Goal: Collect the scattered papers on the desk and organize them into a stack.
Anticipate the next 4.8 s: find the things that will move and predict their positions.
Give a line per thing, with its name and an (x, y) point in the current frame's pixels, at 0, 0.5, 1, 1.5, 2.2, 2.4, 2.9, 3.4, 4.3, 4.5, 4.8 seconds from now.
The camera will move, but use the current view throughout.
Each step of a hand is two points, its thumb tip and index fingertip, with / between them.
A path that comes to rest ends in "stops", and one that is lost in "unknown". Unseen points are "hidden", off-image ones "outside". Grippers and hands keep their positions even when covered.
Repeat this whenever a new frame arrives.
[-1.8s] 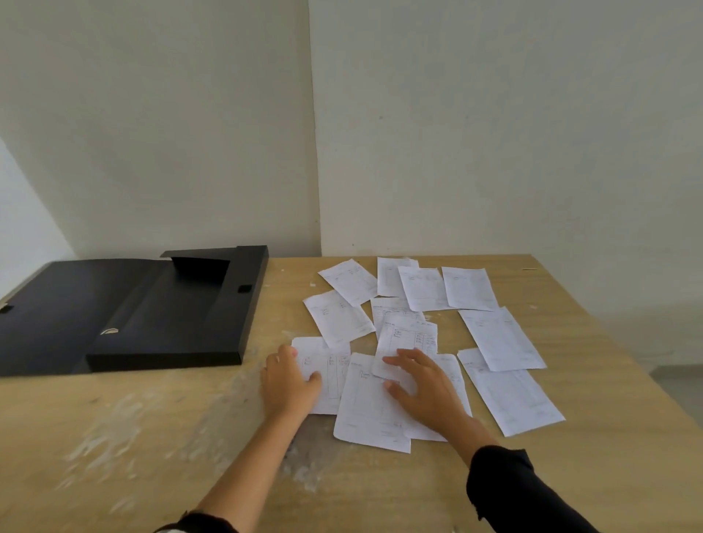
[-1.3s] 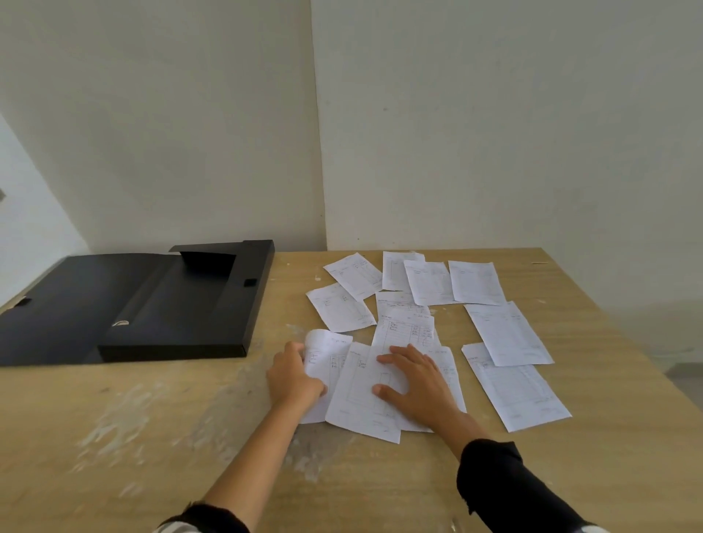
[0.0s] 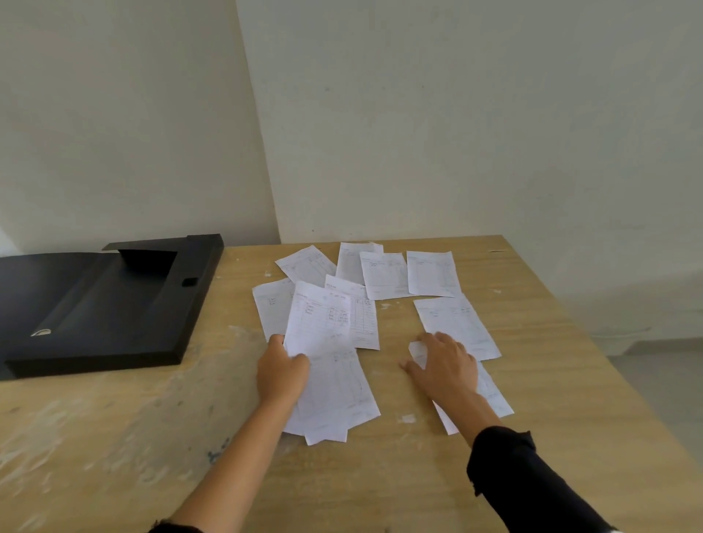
stack of white papers: (332, 385) (337, 386) (341, 366) (330, 343) (358, 271) (352, 274) (337, 289) (341, 290) (345, 295) stops
white paper slip: (274, 306) (274, 306) (274, 306) (274, 306) (285, 296) (288, 290) (301, 300) (278, 279) hidden hidden hidden
white paper slip: (306, 266) (306, 266) (306, 266) (306, 266) (306, 266) (306, 266) (293, 264) (262, 243) (342, 274) (347, 275) (334, 273)
white paper slip: (384, 275) (384, 275) (384, 275) (384, 275) (384, 275) (384, 275) (384, 275) (384, 275) (384, 275) (384, 275) (404, 272)
white paper slip: (433, 274) (433, 274) (433, 274) (433, 274) (433, 274) (433, 274) (433, 274) (433, 274) (432, 271) (414, 268) (376, 275)
white paper slip: (457, 324) (396, 319) (361, 331) (319, 320) hidden hidden hidden hidden hidden hidden hidden
white paper slip: (467, 390) (416, 402) (367, 390) hidden hidden hidden hidden hidden hidden hidden hidden
left hand: (296, 358)/(297, 345) (298, 356)/(306, 344) (343, 350)/(303, 332) (304, 350)/(300, 332) (297, 306)/(287, 287) (293, 294)/(286, 284) (294, 287)/(275, 265) (253, 269)/(248, 259) (332, 290)/(321, 265) (344, 292)/(331, 275) (318, 289)/(307, 274)
right hand: (403, 356)/(419, 336) (389, 326)/(387, 315) (378, 345)/(383, 329) (347, 324)/(362, 314) (374, 264)/(378, 256) (368, 266)/(371, 257) (349, 282)/(363, 262) (355, 283)/(363, 269) (408, 272)/(410, 276) (410, 271)/(406, 278) (362, 272)/(366, 282)

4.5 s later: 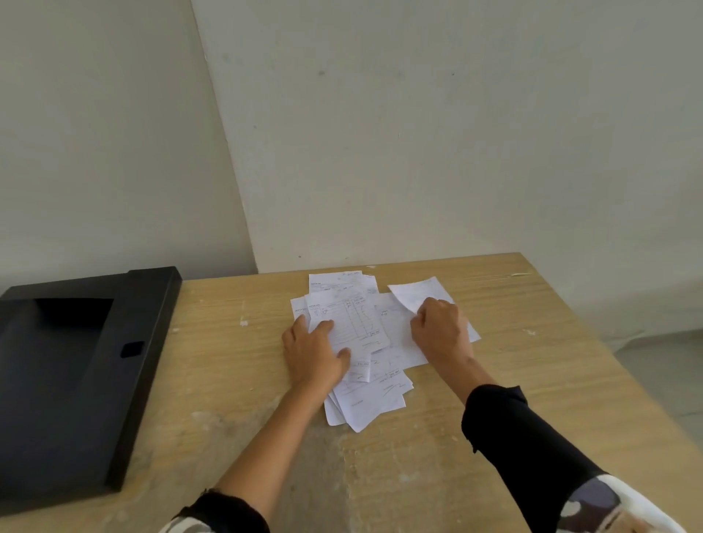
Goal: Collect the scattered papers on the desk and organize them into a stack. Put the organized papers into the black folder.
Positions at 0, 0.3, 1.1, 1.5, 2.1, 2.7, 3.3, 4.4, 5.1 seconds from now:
stack of white papers: (354, 352) (353, 348) (356, 341) (348, 342) (347, 333) (359, 259) (364, 279) (362, 314) (354, 329)
white paper slip: (350, 321) (334, 322) hidden hidden hidden hidden hidden hidden hidden
white paper slip: (400, 333) (432, 328) hidden hidden hidden hidden hidden hidden hidden
white paper slip: (432, 307) (387, 321) (355, 331) hidden hidden hidden hidden hidden hidden
left hand: (348, 346)/(328, 319) (314, 345)/(297, 323) (331, 345)/(310, 318) (339, 364)/(292, 319) (338, 365)/(300, 324) (314, 294)/(317, 275) (338, 301)/(321, 261) (339, 321)/(328, 284) (337, 326)/(343, 300)
right hand: (430, 315)/(426, 325) (373, 321)/(377, 333) (352, 330)/(385, 316) (357, 343)/(377, 322) (355, 331)/(367, 307) (369, 276)/(380, 251) (371, 303)/(378, 279) (390, 322)/(390, 267) (387, 315)/(364, 278)

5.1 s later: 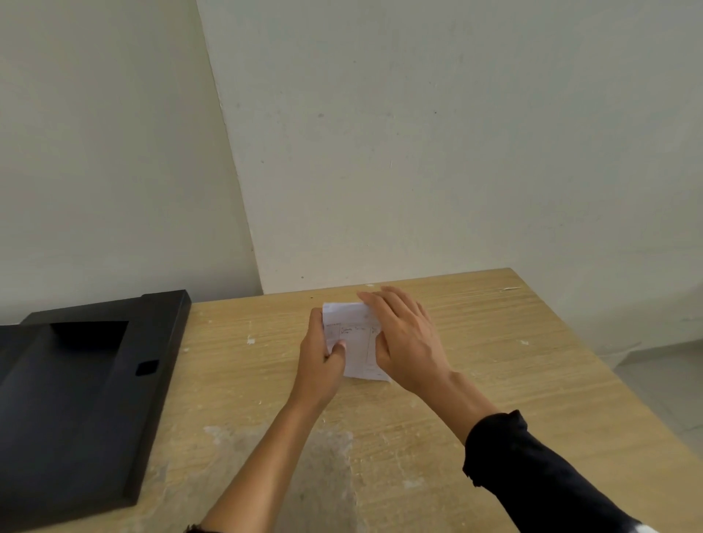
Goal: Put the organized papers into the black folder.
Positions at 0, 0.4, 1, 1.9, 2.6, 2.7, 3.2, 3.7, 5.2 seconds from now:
stack of white papers: (356, 341) (355, 335) (352, 328) (318, 343) (223, 376) (229, 382) (211, 373) (66, 349) (86, 389)
left hand: (340, 339)/(345, 314) (334, 338)/(333, 319) (334, 338)/(336, 327) (286, 354)/(294, 342) (192, 387)/(192, 362) (207, 396)/(204, 365) (184, 380)/(193, 377) (30, 356)/(52, 340) (75, 399)/(77, 378)
right hand: (386, 326)/(364, 293) (374, 336)/(371, 316) (376, 342)/(373, 328) (353, 355)/(342, 338) (257, 394)/(252, 377) (260, 407)/(259, 376) (249, 381)/(246, 376) (113, 355)/(121, 338) (115, 386)/(113, 372)

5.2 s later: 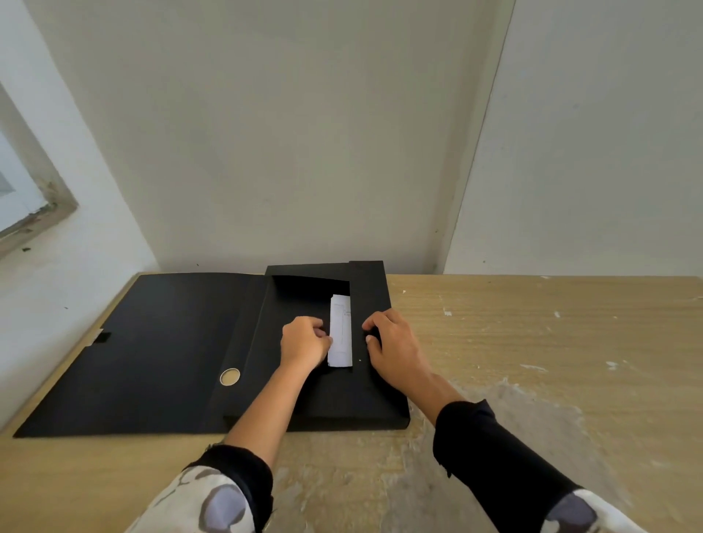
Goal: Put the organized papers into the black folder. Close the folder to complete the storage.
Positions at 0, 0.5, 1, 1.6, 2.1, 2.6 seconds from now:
black box folder: (236, 352) (236, 352) (236, 352) (257, 327) (327, 325) (329, 333)
left hand: (328, 338)/(320, 322) (329, 355)/(327, 335) (250, 379)/(230, 368) (246, 402)/(174, 394) (236, 412)/(255, 382) (263, 398)/(272, 374)
right hand: (370, 331)/(363, 320) (376, 335)/(369, 324) (329, 368)/(321, 359) (331, 395)/(332, 372) (404, 310)/(396, 301) (371, 354)/(379, 331)

